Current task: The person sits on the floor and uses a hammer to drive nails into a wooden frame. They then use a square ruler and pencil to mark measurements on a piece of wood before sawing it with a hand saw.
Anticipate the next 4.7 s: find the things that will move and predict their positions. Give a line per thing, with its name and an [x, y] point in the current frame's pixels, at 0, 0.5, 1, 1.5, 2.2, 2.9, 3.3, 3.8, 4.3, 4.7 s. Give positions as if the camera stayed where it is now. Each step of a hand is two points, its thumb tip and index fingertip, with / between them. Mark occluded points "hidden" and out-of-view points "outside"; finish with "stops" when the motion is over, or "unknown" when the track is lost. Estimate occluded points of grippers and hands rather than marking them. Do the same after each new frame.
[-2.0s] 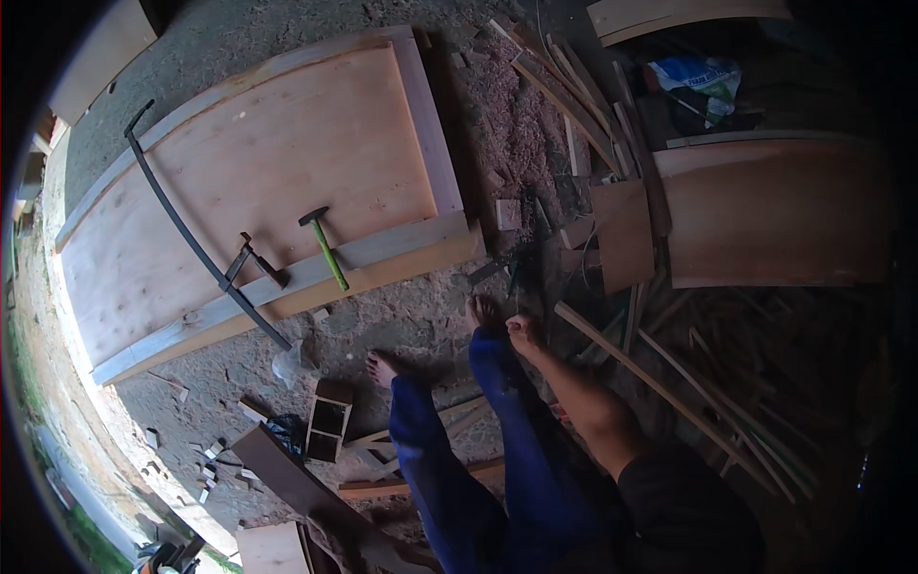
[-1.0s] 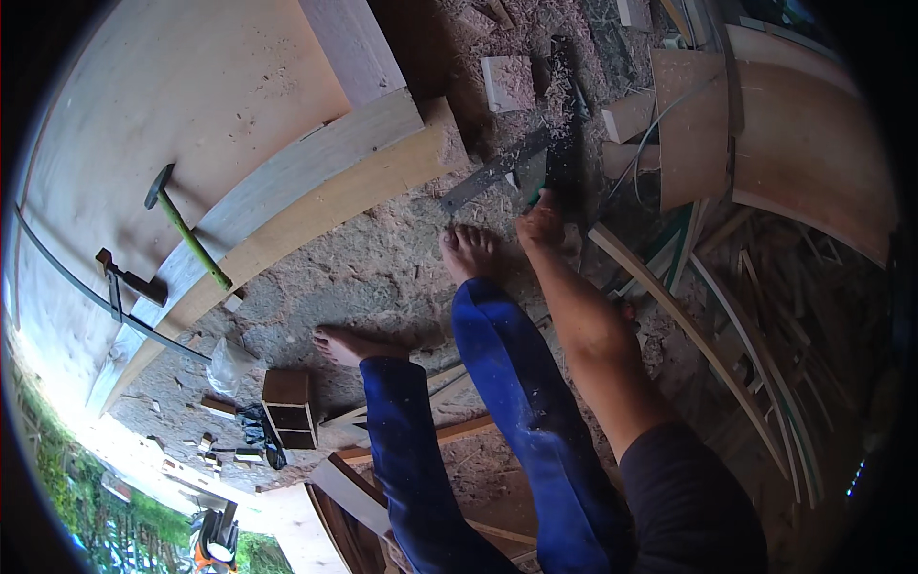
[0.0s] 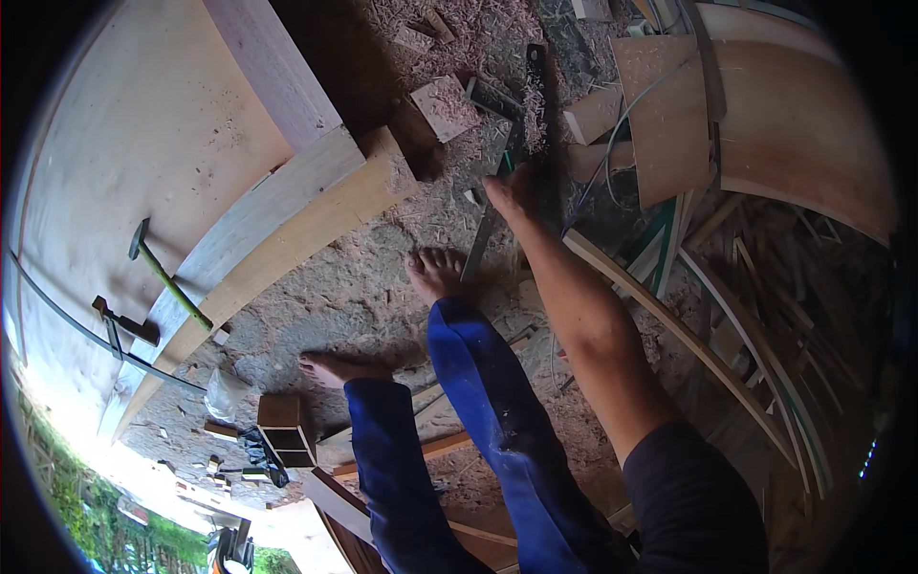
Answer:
wooden plank: [341, 508] [346, 510] [388, 532] [331, 556] [206, 573] [136, 504] [130, 466] [134, 451] [136, 461] [134, 476]
hand saw: [536, 115] [538, 160] hidden hidden [73, 419] [69, 389] [85, 335] [75, 400] stops
metal try square: [496, 161] [513, 236] [550, 236] [344, 330] [108, 452] [90, 414] [113, 370] [46, 393] [63, 418] [100, 428]
green pencil: [508, 164] [520, 258] hidden hidden hidden hidden hidden [64, 411] [80, 432] [111, 439]
left hand: [306, 350]/[307, 357] [342, 452]/[347, 447] [394, 545]/[412, 535] outside/[364, 559] outside/[213, 571] [136, 515]/[146, 507] [128, 474]/[135, 468] [137, 446]/[122, 448] [135, 454]/[121, 449] [110, 455]/[102, 458]
right hand: [487, 176]/[513, 164] [504, 261]/[529, 252] [548, 269]/[573, 253] [482, 350]/[533, 275] [122, 498]/[106, 482] [104, 446]/[97, 437] [127, 400]/[119, 390] [67, 428]/[60, 418] [81, 456]/[74, 439] [113, 447]/[96, 435]

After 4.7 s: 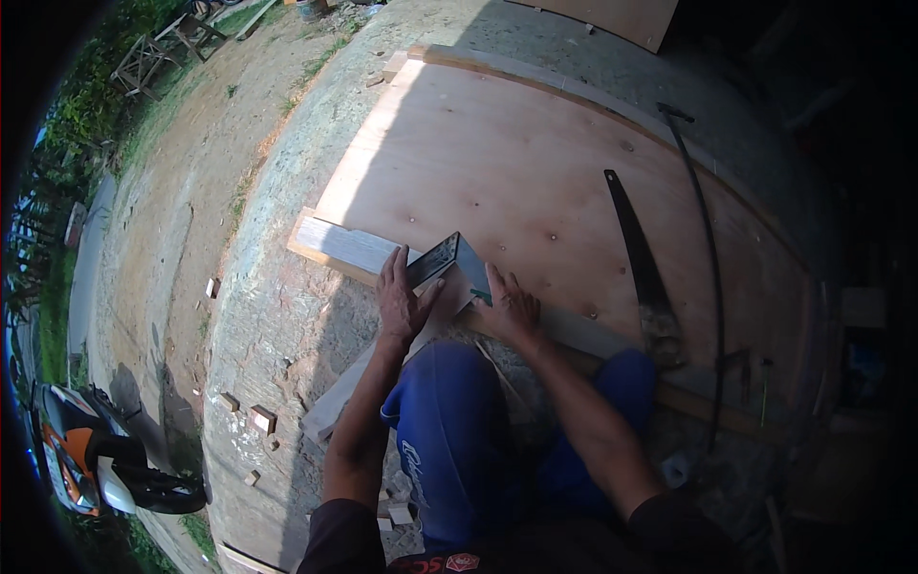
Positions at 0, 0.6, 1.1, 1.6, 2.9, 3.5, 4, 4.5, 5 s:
wooden plank: [390, 342] [400, 342] [398, 340] [399, 339] [396, 341] [401, 344] [388, 333] [318, 311] [298, 249]
metal try square: [468, 261] [474, 268] [475, 264] [475, 265] [474, 264] [590, 243] [599, 256] stops
green pencil: [482, 296] [530, 296] [514, 299] [513, 297] [529, 307] [607, 286] [594, 287] [550, 294] [493, 295]
left hand: [439, 283]/[404, 250] [446, 279]/[427, 252] [442, 281]/[424, 252] [441, 284]/[425, 254] [444, 283]/[428, 255] [406, 360]/[380, 327] [376, 342]/[385, 323] [299, 287]/[329, 297] [286, 227]/[295, 240]
right hand: [481, 303]/[497, 262] [524, 295]/[525, 273] [510, 302]/[505, 278] [507, 298]/[500, 281] [515, 306]/[519, 296] [586, 278]/[588, 277] [586, 284]/[583, 278] [539, 291]/[533, 285] [500, 297]/[497, 273]

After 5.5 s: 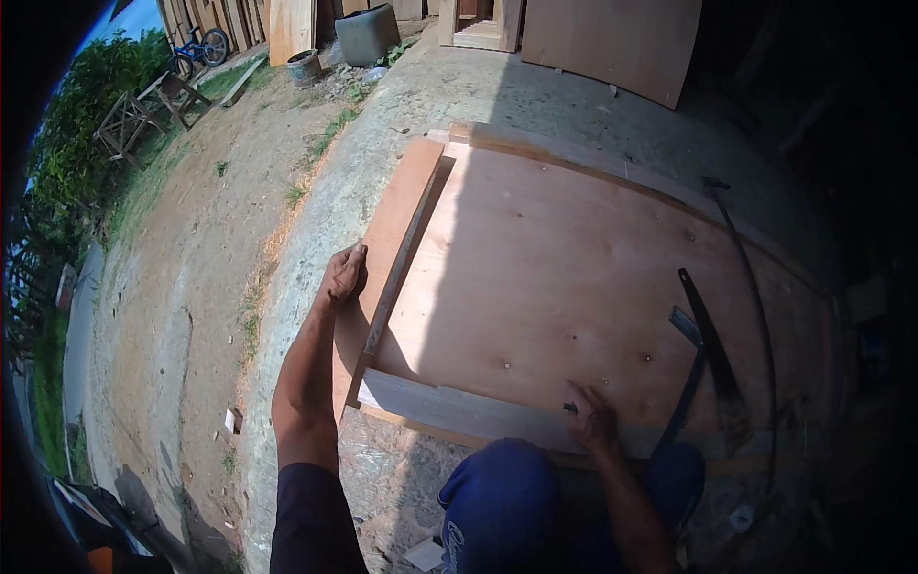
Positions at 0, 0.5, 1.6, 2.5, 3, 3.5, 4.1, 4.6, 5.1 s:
wooden plank: [380, 265] [379, 274] [387, 249] [382, 261] [383, 260] [381, 258] [382, 257] [439, 281] [464, 340]
green pencil: [571, 408] [576, 407] [568, 402] [394, 354] [394, 356] [391, 358] [413, 345] [458, 326] [527, 389]
left hand: [362, 242]/[369, 248] [377, 294]/[354, 269] [354, 319]/[346, 329] [356, 319]/[344, 334] [355, 319]/[342, 337] [355, 320]/[341, 337] [349, 318]/[342, 333] [416, 342]/[445, 355] [486, 374]/[514, 327]
right hand: [575, 405]/[571, 383] [574, 404]/[571, 382] [570, 402]/[571, 380] [380, 359]/[385, 361] [380, 362]/[381, 362] [377, 362]/[380, 363] [412, 331]/[399, 341] [442, 332]/[458, 332] [537, 404]/[540, 380]

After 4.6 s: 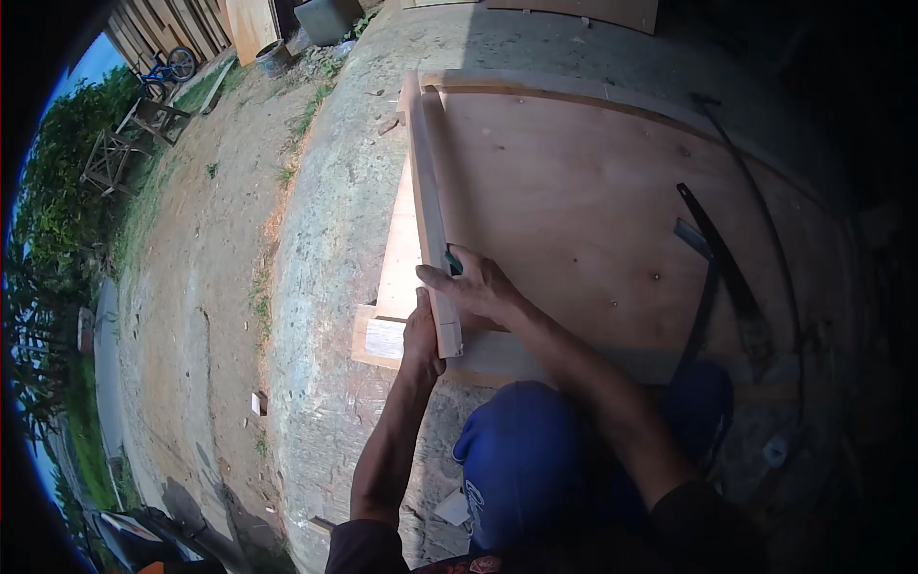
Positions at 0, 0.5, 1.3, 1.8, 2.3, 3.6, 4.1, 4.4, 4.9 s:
wooden plank: [429, 222] [460, 275] [532, 367] [524, 379] [547, 376] [546, 377] [543, 375] [542, 376] [556, 375]
metal try square: [710, 284] [710, 284] [695, 289] [677, 330] [641, 347] [659, 357] [659, 356] [659, 354] [660, 335]
green pencil: [453, 263] [534, 319] [691, 310] [679, 380] [637, 390] [688, 394] [688, 363] [686, 364] [659, 389]
left hand: [416, 287]/[449, 297] [490, 309]/[511, 256] [578, 360]/[573, 331] [596, 370]/[575, 320] [600, 365]/[595, 298] [621, 363]/[617, 301] [625, 361]/[616, 304] [625, 359]/[618, 304] [634, 352]/[628, 291]
right hand: [437, 270]/[456, 270] [545, 334]/[546, 309] [682, 318]/[688, 307] [672, 375]/[664, 379] [631, 389]/[627, 384] [682, 376]/[669, 380] [683, 359]/[683, 347] [679, 363]/[679, 354] [659, 383]/[654, 385]

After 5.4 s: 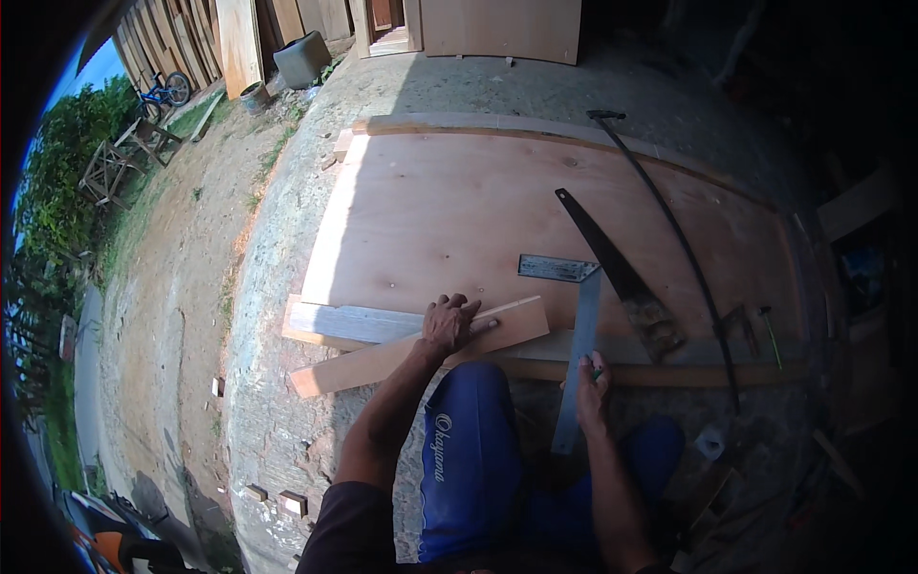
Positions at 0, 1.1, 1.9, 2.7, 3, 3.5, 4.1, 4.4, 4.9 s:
metal try square: [587, 304] [515, 319] [513, 316] [516, 321] [514, 321] [581, 265] [568, 267] [568, 267] [579, 262]
green pencil: [594, 370] [600, 319] [594, 309] [539, 314] [559, 381] [597, 314] [636, 285] stops
left hand: [496, 329]/[474, 292] [490, 318]/[477, 297] [487, 329]/[474, 303] [492, 315]/[478, 299] [492, 314]/[477, 298] [504, 322]/[481, 299] [504, 331]/[480, 315] [494, 339]/[476, 318] [510, 348]/[501, 326]
right hand: [584, 358]/[578, 355] [616, 318]/[600, 314] [597, 324]/[599, 317] [532, 321]/[534, 317] [546, 378]/[549, 377] [589, 315]/[594, 309] [635, 338]/[649, 312] [639, 332]/[652, 307] [572, 311]/[583, 289]

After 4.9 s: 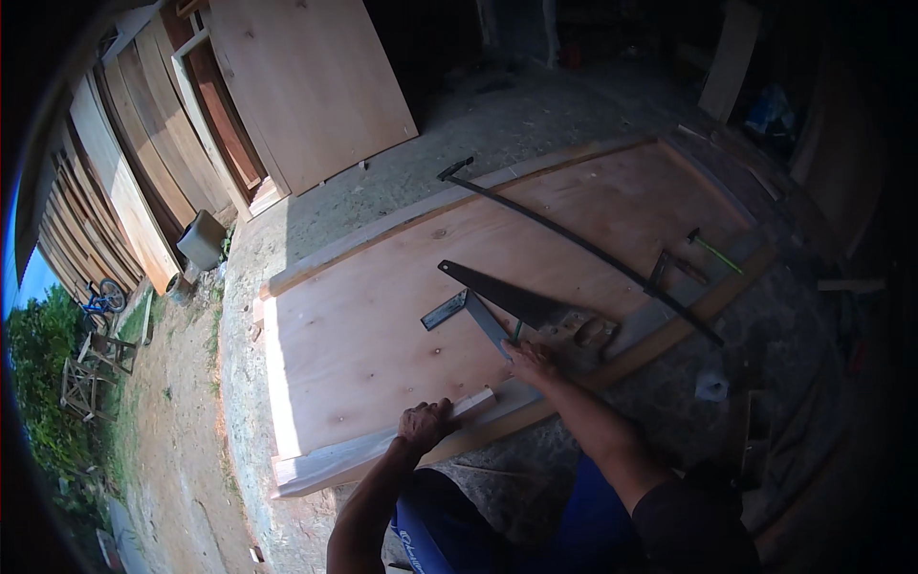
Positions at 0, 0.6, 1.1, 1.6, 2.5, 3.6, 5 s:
wooden plank: [390, 448] [396, 448] [403, 448] [412, 440] [395, 442] [387, 454] [387, 450]
hand saw: [528, 306] [537, 296] [524, 263] [632, 233] [507, 395] [487, 459] [492, 461]
metal try square: [485, 319] [501, 310] stops
left hand: [461, 425]/[444, 410] [471, 426]/[460, 415] [472, 422]/[461, 412] [471, 424]/[460, 414] [466, 411]/[460, 406] [465, 413]/[461, 391] [465, 412]/[462, 392]
right hand: [506, 362]/[508, 337] [571, 335]/[581, 304] [576, 313]/[575, 284] [681, 342]/[691, 312] [541, 556]/[580, 490] [537, 535]/[551, 502] [540, 540]/[554, 505]

